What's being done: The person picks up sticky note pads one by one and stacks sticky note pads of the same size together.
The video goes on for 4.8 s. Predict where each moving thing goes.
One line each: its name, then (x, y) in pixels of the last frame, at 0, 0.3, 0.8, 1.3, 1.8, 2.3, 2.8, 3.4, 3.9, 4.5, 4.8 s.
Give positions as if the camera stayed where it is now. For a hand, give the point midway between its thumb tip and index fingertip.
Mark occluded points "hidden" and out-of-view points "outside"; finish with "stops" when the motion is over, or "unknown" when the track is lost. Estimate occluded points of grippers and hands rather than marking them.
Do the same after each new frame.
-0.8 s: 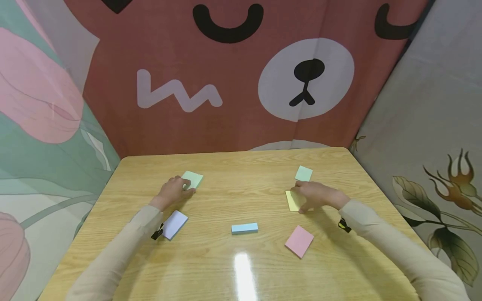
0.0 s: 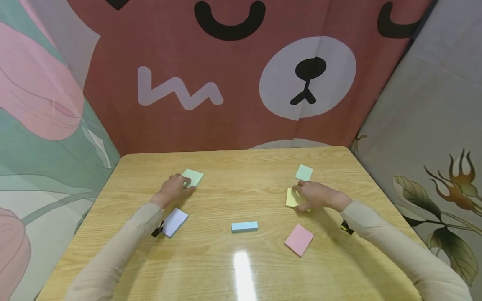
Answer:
yellow square sticky note pad: (296, 198) (293, 197) (288, 197) (284, 197) (280, 199) (275, 200) (270, 200) (265, 199) (258, 200) (251, 203) (249, 205)
right hand: (296, 200) (293, 198) (288, 199) (284, 199) (280, 201) (274, 202) (269, 202) (264, 200) (257, 202) (250, 205) (247, 207)

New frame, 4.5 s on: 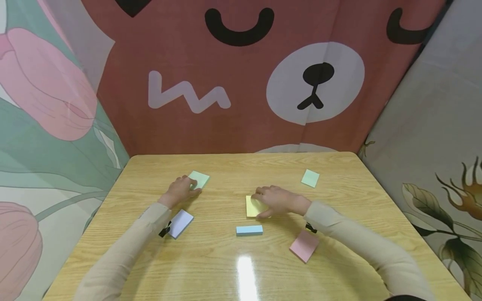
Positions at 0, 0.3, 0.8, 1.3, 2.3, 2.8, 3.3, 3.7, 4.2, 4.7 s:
right hand: (256, 208) (253, 210) (249, 211) (246, 212) (249, 212) (254, 210) (259, 209) stops

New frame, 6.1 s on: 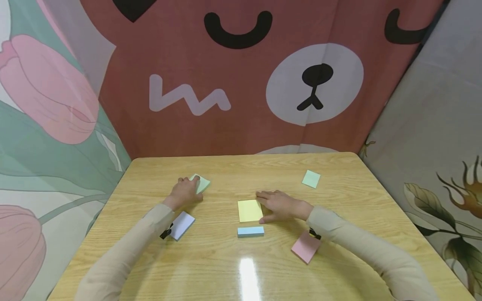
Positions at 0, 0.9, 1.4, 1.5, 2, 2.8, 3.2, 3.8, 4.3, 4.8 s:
large green square sticky note pad: (198, 184) (198, 184) (198, 183) (198, 183) (199, 181) (206, 182) (208, 183) (212, 184) (215, 184) (219, 183)
left hand: (201, 188) (199, 189) (198, 190) (199, 189) (197, 185) (204, 186) (207, 187) (210, 187) (212, 187) (217, 187)

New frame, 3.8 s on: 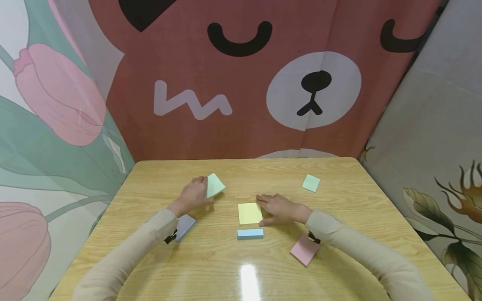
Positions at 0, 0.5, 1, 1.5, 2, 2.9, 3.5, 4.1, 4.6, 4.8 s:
large green square sticky note pad: (213, 186) (216, 186) (220, 186) (223, 186) (227, 188) (235, 193) (238, 196) (242, 200) (246, 205) (248, 206)
left hand: (211, 189) (213, 189) (218, 189) (222, 189) (226, 191) (234, 195) (237, 198) (242, 202) (247, 207) (248, 209)

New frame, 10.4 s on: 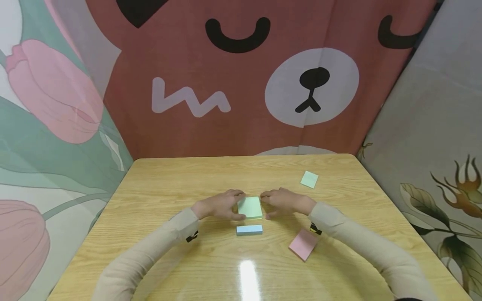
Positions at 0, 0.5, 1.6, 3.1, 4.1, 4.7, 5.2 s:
left hand: (248, 206) (240, 198) (214, 202) (194, 217) stops
right hand: (265, 209) (271, 215) (287, 226) (310, 243) stops

